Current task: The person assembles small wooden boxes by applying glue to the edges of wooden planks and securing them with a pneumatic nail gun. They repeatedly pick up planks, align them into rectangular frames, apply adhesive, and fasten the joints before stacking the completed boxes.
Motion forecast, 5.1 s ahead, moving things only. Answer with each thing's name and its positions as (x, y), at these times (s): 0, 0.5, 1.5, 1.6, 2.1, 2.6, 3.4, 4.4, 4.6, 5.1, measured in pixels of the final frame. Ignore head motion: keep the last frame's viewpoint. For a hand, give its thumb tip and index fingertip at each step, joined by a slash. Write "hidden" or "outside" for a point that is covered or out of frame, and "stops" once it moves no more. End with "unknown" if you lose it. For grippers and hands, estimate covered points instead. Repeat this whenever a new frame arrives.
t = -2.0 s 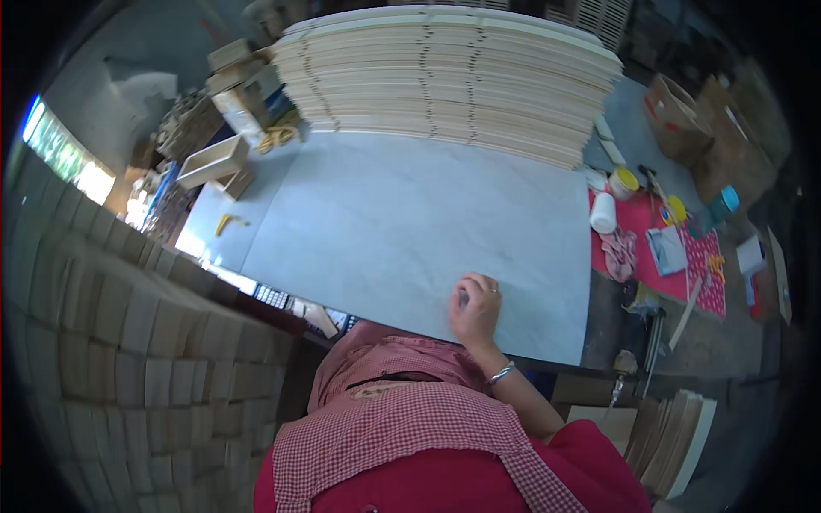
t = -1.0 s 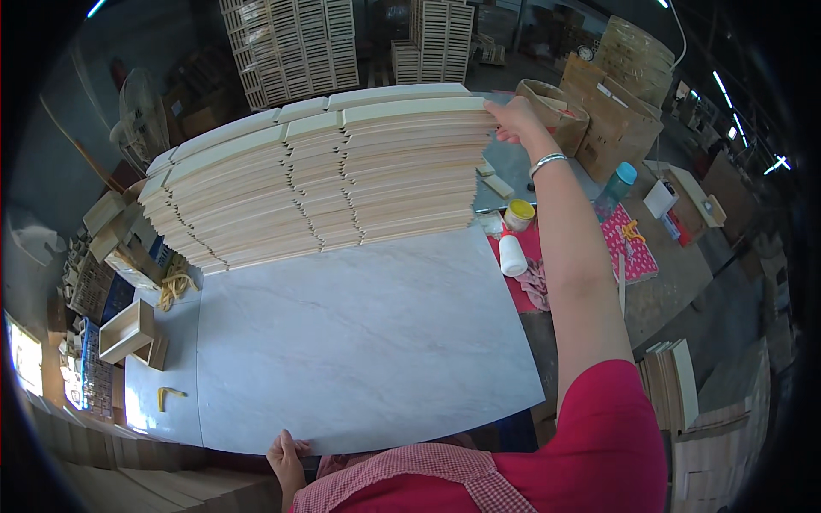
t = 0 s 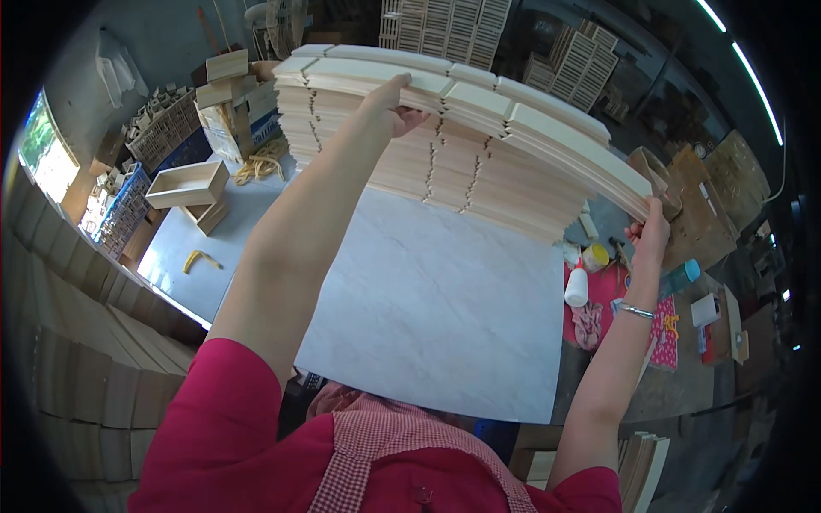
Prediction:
grooved wooden plank, yellowish: (455, 95) (382, 326) (351, 375) (333, 374) (346, 356) (399, 323) (399, 318) (403, 292) (406, 298) (399, 318)
crumpled pink rag: (588, 324) (588, 324) (318, 294) (277, 306) (351, 200) (606, 291) (597, 311) stops
left hand: (407, 74)/(405, 96) (326, 309)/(333, 309) (357, 384)/(363, 374) (354, 387)/(362, 377) (348, 364)/(352, 360) (352, 309)/(359, 311) (306, 304)/(318, 274) (313, 288)/(318, 256) (320, 294)/(321, 263) (312, 312)/(309, 281)
right hand: (648, 194)/(638, 206) (563, 364)/(561, 362) (344, 301)/(328, 290) (285, 322)/(270, 317) (362, 219)/(358, 208) (607, 299)/(613, 287) (499, 356)/(502, 330) (501, 335)/(506, 308) (497, 340)/(507, 309) (494, 359)/(512, 332)

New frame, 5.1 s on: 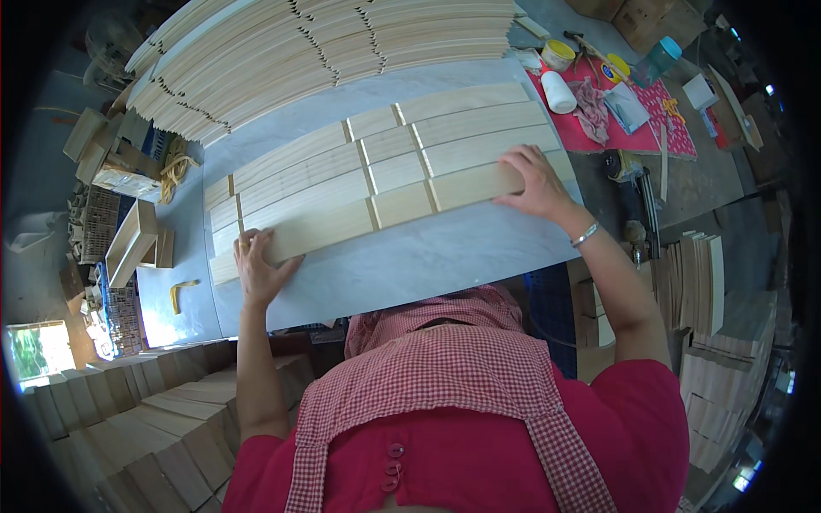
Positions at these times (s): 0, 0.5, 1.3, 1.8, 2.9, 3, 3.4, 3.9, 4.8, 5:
grooved wooden plank, yellowish: (377, 212) (390, 240) (389, 239) (387, 243) stops
left hand: (295, 261)/(272, 235) (293, 294)/(274, 271) (234, 270)/(211, 267) (233, 254)/(214, 255) (229, 196)/(212, 198) (231, 195)/(214, 197) (232, 195)/(216, 196) (229, 198)/(212, 198) (233, 217)/(216, 223) (245, 214)/(217, 212)
right hand: (502, 203)/(506, 164) (517, 224)/(524, 202) (561, 166)/(567, 150) (555, 157)/(559, 143) (523, 105)/(531, 97) (523, 105)/(532, 98) (522, 104)/(535, 102) (530, 107)/(541, 98) (545, 126)/(552, 121) (535, 119)/(544, 113)

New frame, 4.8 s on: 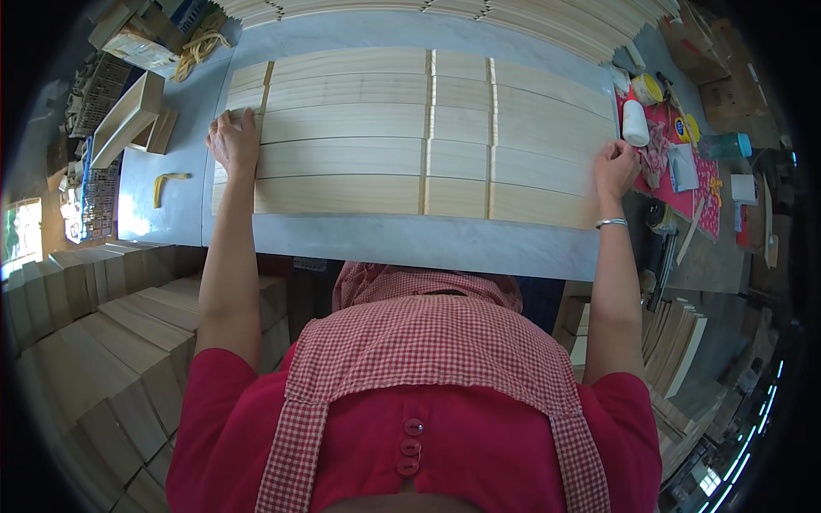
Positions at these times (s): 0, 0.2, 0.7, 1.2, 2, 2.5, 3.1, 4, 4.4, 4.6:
grooved wooden plank, yellowish: (416, 196) (416, 196) (418, 193) (431, 179) stops
crumpled pink rag: (654, 154) (654, 154) (654, 154) (654, 154) (654, 154) (654, 154) (654, 154) (654, 154) (632, 131) (592, 112)
white glue bottle with red nozzle: (634, 121) (634, 121) (634, 121) (634, 121) (634, 121) (634, 121) (634, 121) (507, 132) (510, 128) (521, 130)
left hand: (250, 112)/(229, 113) (267, 112)/(235, 102) (416, 216)/(415, 150) (423, 200)/(422, 138) (442, 202)/(429, 132) (448, 206)/(432, 128) (441, 203)/(428, 125) (564, 128)/(557, 132) (540, 143)/(528, 111) (556, 139)/(548, 110)
right hand: (608, 145)/(616, 144) (604, 136)/(615, 134) (500, 74)/(512, 57) (498, 69)/(510, 56) (612, 170)/(619, 167) (613, 172)/(620, 165) (613, 168)/(626, 161) (607, 133)/(622, 124) (633, 127)/(639, 119) (605, 119)/(612, 114)

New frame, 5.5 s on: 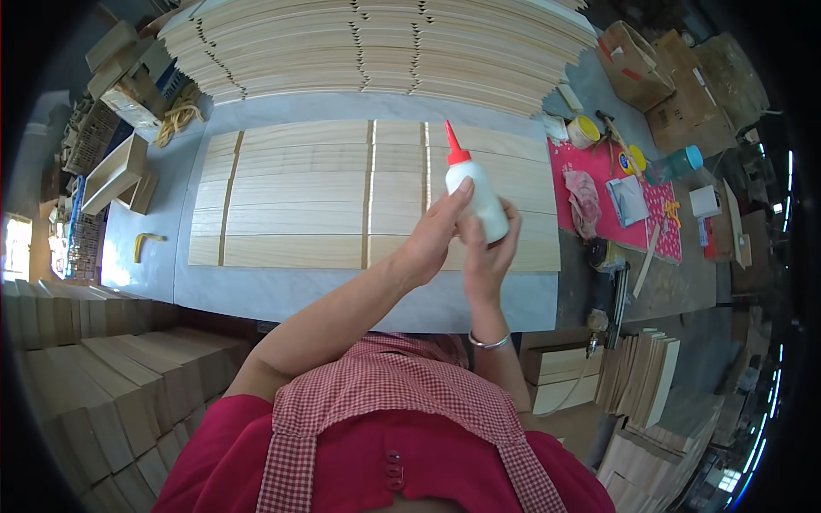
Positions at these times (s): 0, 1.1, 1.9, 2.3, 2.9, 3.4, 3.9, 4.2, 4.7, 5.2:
white glue bottle with red nozzle: (473, 196) (470, 148) (486, 277) (490, 230) (423, 143) (434, 235) (448, 258) (354, 153) (301, 126) (304, 159)
left hand: (475, 191)/(479, 192) (396, 273)/(385, 212) unknown
right hand: (470, 217)/(499, 195) (474, 135)/(495, 143) (491, 271)/(505, 269) (496, 227)/(501, 224) (418, 130)/(444, 134) (429, 228)/(450, 226) (436, 255)/(446, 247) (323, 155)/(347, 147) (271, 121)/(305, 115) (265, 158)/(295, 147)

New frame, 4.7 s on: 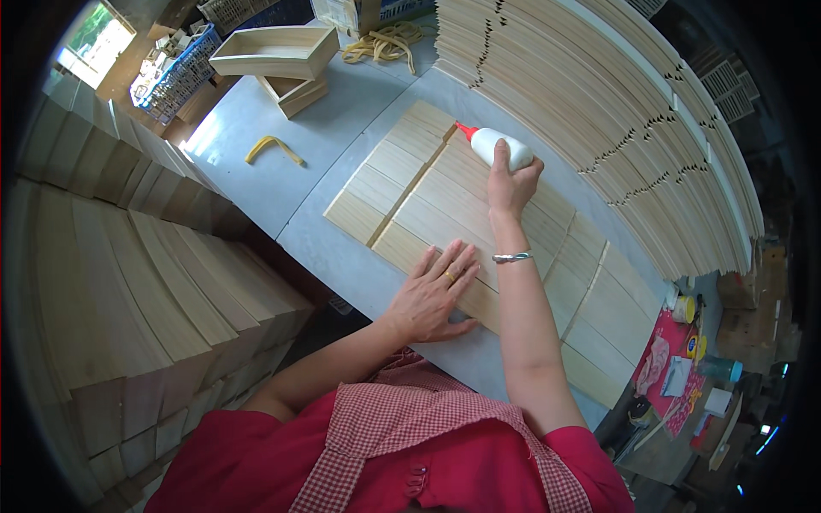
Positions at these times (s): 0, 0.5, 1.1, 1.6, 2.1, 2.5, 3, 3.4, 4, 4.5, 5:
white glue bottle with red nozzle: (498, 149) (480, 185) (440, 239) (442, 243) (373, 177) (350, 168) (383, 128) (413, 103) (433, 91) (446, 83) (450, 91)
right hand: (501, 140)/(524, 154) (484, 176)/(510, 184) (441, 231)/(476, 223) (453, 240)/(472, 226) (372, 165)/(390, 142) (342, 161)/(357, 133) (377, 121)/(389, 98) (406, 95)/(421, 73) (428, 83)/(444, 62) (439, 75)/(458, 58) (451, 83)/(473, 73)

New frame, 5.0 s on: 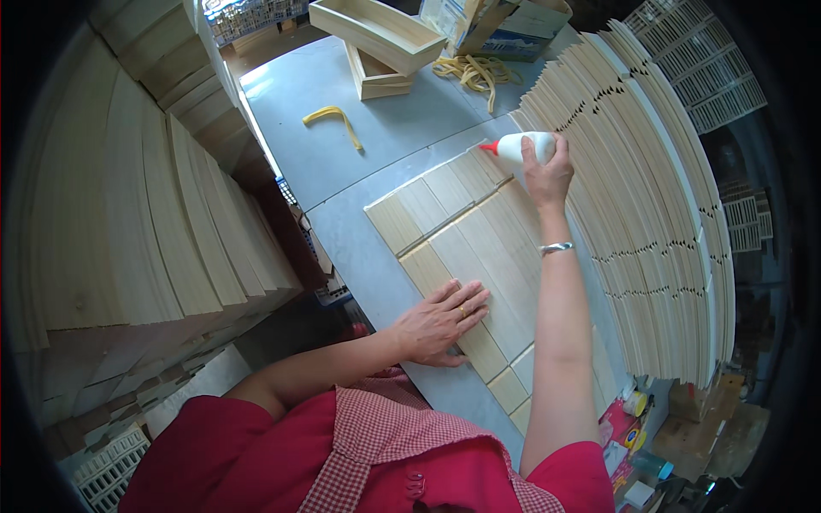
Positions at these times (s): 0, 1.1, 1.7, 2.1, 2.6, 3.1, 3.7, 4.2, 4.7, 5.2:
grooved wooden plank, yellowish: (482, 353) (482, 353) (508, 345) (504, 357) (560, 340) (535, 360) (510, 383) (519, 381) (544, 358) (514, 377)
white glue bottle with red nozzle: (523, 147) (615, 423) stops
left hand: (465, 358)/(485, 308) (456, 319)/(485, 284) (447, 317)/(492, 288) (388, 222)/(428, 213) (436, 245)/(436, 242) (471, 313)/(495, 292) (459, 370)/(493, 324) (453, 369)/(495, 332) (499, 310)/(489, 342) (454, 371)/(501, 329)
right hand: (527, 141)/(547, 139) (580, 412)/(604, 411) (535, 440)/(555, 430) (548, 450)/(557, 446) (579, 433)/(586, 432) (538, 416)/(540, 408) (487, 405)/(501, 406) (507, 401)/(523, 401) (606, 449)/(616, 447) (580, 471)/(587, 479)

